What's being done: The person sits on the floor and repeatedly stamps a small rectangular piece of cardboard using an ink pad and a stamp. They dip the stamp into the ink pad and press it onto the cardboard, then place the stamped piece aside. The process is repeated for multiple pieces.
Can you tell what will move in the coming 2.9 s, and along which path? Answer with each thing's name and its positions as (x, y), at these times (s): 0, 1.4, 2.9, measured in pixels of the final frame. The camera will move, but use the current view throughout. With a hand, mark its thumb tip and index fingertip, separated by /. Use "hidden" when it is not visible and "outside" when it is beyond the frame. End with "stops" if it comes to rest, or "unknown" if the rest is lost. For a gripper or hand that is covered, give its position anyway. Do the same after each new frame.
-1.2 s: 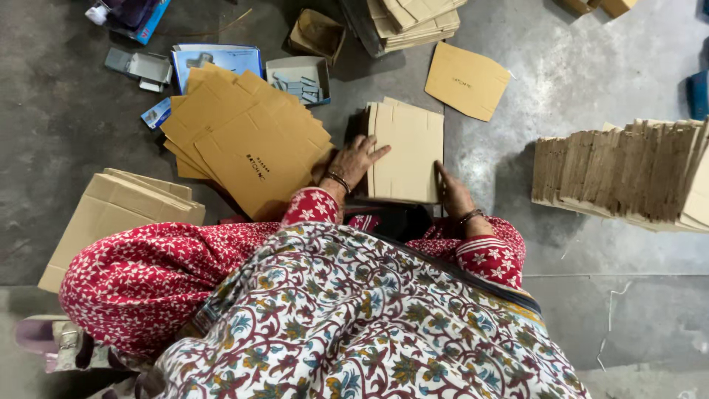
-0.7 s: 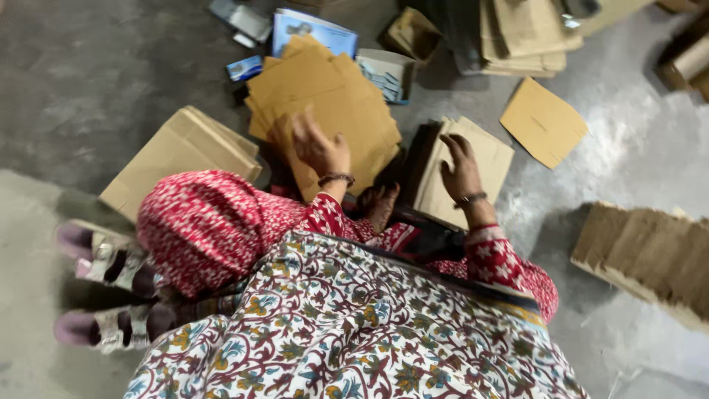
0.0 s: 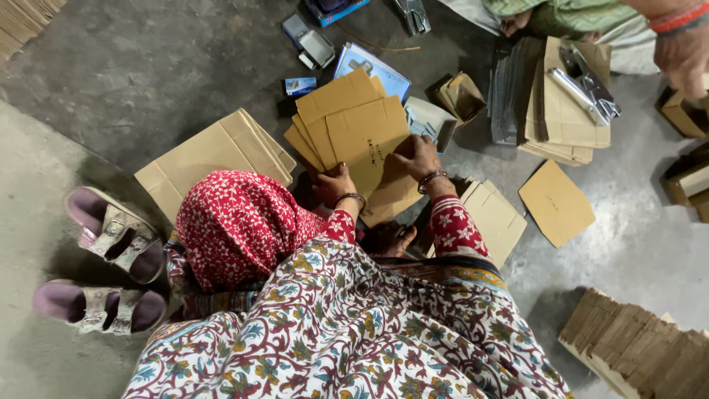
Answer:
bunch of brown cardboard sheets: (362, 142) (469, 181) (499, 256)
left hand: (345, 156)/(312, 173) (417, 197)/(404, 162) (461, 228)/(472, 199)
right hand: (389, 154)/(408, 130) (467, 223)/(476, 207) (505, 270)/(523, 261)

